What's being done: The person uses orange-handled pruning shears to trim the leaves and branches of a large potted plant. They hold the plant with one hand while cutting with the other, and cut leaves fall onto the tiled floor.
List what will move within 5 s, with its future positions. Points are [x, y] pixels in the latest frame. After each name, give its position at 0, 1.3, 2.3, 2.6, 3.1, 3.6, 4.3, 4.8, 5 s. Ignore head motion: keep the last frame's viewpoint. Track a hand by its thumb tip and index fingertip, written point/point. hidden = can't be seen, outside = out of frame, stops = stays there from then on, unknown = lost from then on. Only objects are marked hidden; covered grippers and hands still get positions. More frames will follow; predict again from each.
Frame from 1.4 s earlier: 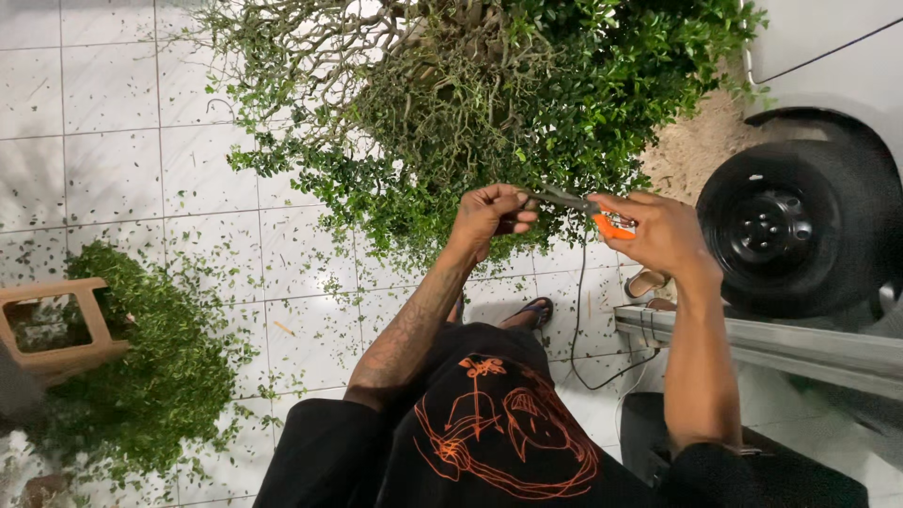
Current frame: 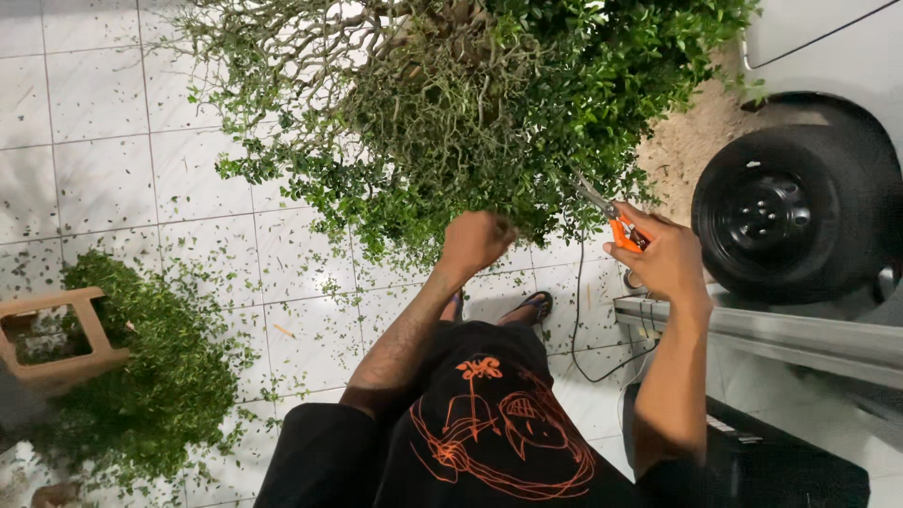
orange-handled pruning shears: [615, 217] [567, 236] [574, 226] [559, 225] [572, 226] [562, 224] [542, 218] [549, 214] [564, 209]
left hand: [516, 234]/[509, 234] [500, 146]/[476, 128] [502, 174]/[500, 176] [504, 171]/[493, 165] [520, 158]/[513, 167] [508, 167]/[494, 165] [494, 174]/[496, 172] stops
right hand: [609, 252]/[615, 204] [564, 250]/[549, 241] [568, 261]/[575, 220] [550, 254]/[562, 219] [563, 257]/[577, 220] [555, 254]/[568, 220] [539, 239]/[549, 207] [547, 236]/[554, 205] [570, 230]/[564, 198]

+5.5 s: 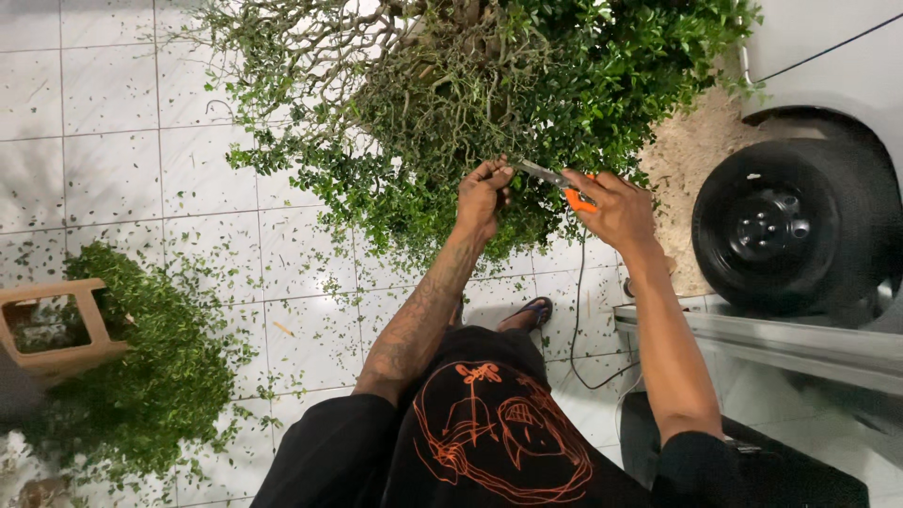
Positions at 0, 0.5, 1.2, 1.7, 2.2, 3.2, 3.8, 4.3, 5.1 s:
orange-handled pruning shears: [566, 186] [576, 194] [574, 194] [575, 197] [570, 184] [583, 209] [561, 207] [572, 212] [561, 208]
left hand: [511, 167]/[505, 166] [511, 164]/[505, 168] [497, 167]/[498, 174] [509, 163]/[506, 174] [493, 163]/[496, 173] [507, 172]/[506, 167] [505, 173]/[504, 167] [521, 166]/[518, 178] [511, 173]/[509, 178]
right hand: [579, 208]/[567, 177] [582, 214]/[575, 183] [580, 214]/[576, 181] [580, 217]/[575, 185] [591, 205]/[574, 176] [577, 236]/[579, 199] [555, 234]/[559, 199] [564, 240]/[570, 203] [563, 234]/[562, 199]

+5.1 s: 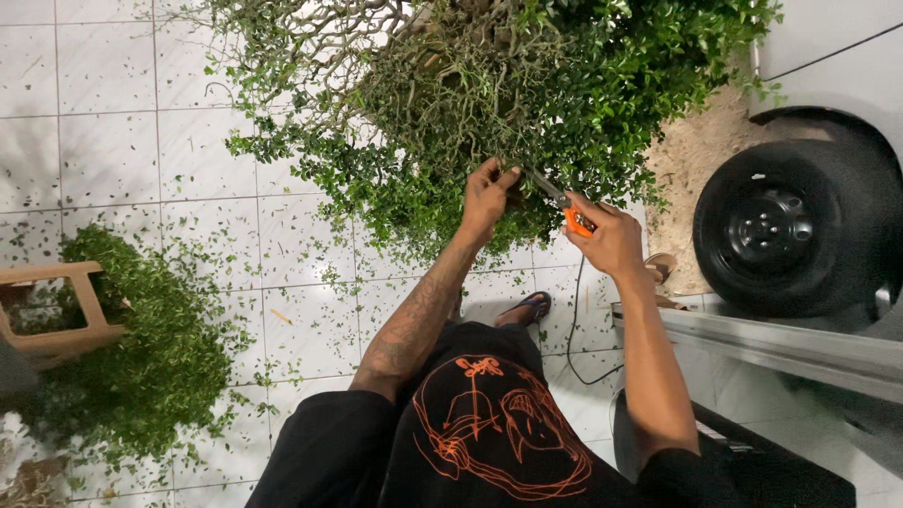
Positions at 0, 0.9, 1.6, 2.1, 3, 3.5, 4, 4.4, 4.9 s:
orange-handled pruning shears: [566, 206] [564, 212] [584, 223] [566, 242] [560, 251] stops
right hand: [567, 233]/[568, 197] [560, 241]/[565, 204] [581, 253]/[583, 219] [551, 267]/[565, 233] [552, 275]/[551, 270] [555, 270]/[545, 256] [564, 268]/[548, 252] stops

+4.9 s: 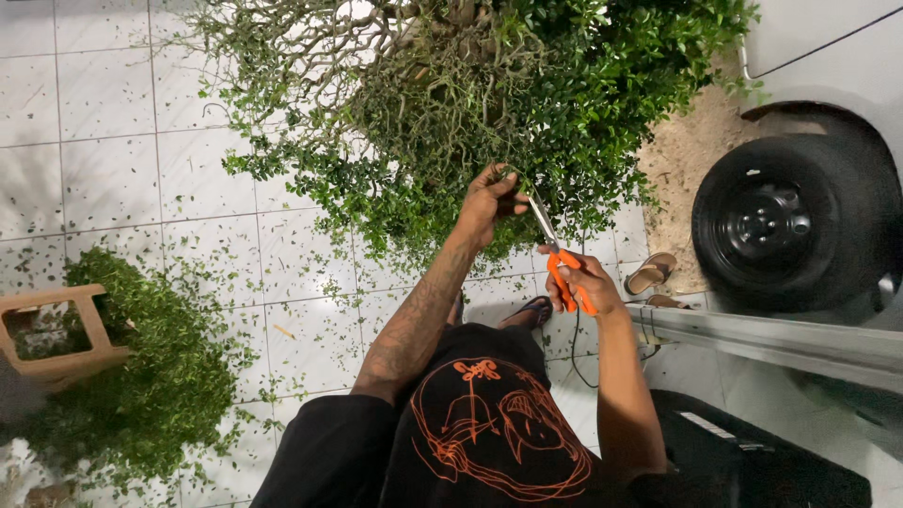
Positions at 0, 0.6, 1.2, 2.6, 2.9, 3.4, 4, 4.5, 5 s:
orange-handled pruning shears: [555, 251] [554, 252] [554, 245] [564, 182] stops
left hand: [513, 174]/[509, 172] [514, 174]/[512, 173] [513, 175]/[512, 173] [496, 179]/[491, 188] [499, 177]/[495, 188] [496, 179]/[492, 188] [496, 181]/[492, 189] [501, 182]/[497, 193] [503, 180]/[503, 181]
right hand: [561, 269]/[541, 257] [558, 269]/[542, 261] [553, 261]/[552, 264] [595, 188]/[574, 176] [599, 195]/[574, 175] [596, 180]/[571, 173] [598, 181]/[574, 176] [594, 179]/[566, 171] [596, 207]/[577, 175]

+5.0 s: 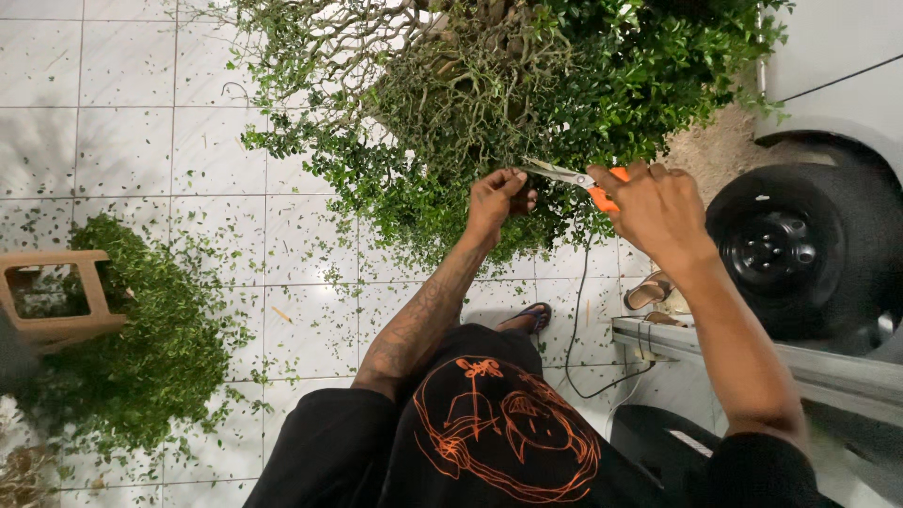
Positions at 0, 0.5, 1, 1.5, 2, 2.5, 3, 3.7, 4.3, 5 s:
orange-handled pruning shears: [587, 182] [586, 188] [586, 186] [583, 183] [587, 186] [583, 190] [581, 188] [584, 187] [578, 203] [574, 205]
right hand: [615, 208]/[599, 175] [612, 219]/[595, 184] [617, 206]/[602, 184] [610, 187]/[598, 182] [616, 210]/[609, 191] [617, 221]/[605, 196] [611, 217]/[598, 193] [609, 219]/[605, 194] [582, 222]/[589, 209] [580, 225]/[585, 215]

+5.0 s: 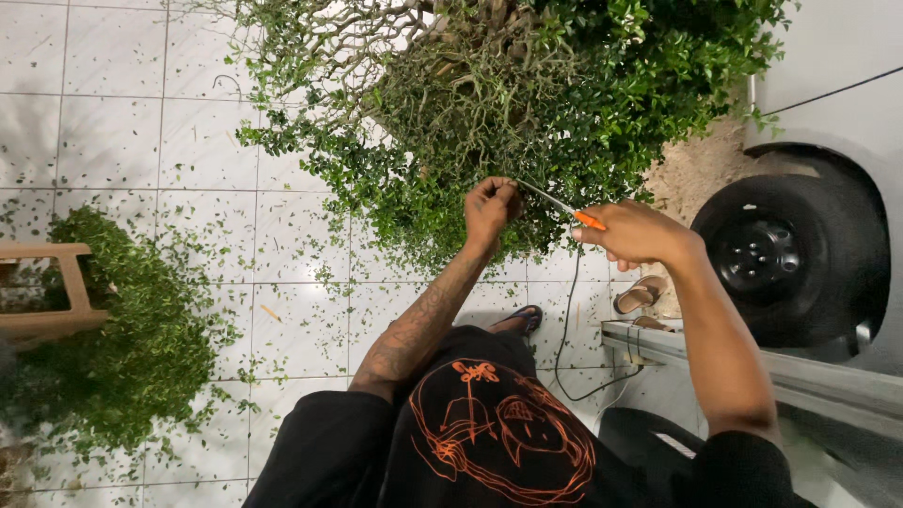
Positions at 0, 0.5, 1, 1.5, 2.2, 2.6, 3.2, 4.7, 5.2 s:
orange-handled pruning shears: [573, 213] [570, 210] [665, 161] [645, 164] [626, 138] [648, 143] [629, 134] [649, 123] [628, 116]
left hand: [511, 183]/[513, 187] [510, 186]/[512, 194] [561, 170]/[565, 145] [564, 173]/[583, 150] [578, 168]/[592, 147] [586, 164]/[597, 147] [586, 163]/[595, 145] [592, 175]/[610, 146] [599, 170]/[610, 149]
right hand: [579, 233]/[583, 222] [584, 230]/[580, 217] [650, 193]/[662, 170] [651, 198]/[653, 154] [635, 160]/[639, 127] [657, 165]/[658, 130] [642, 164]/[639, 129] [677, 152]/[660, 108] [670, 113]/[638, 104]

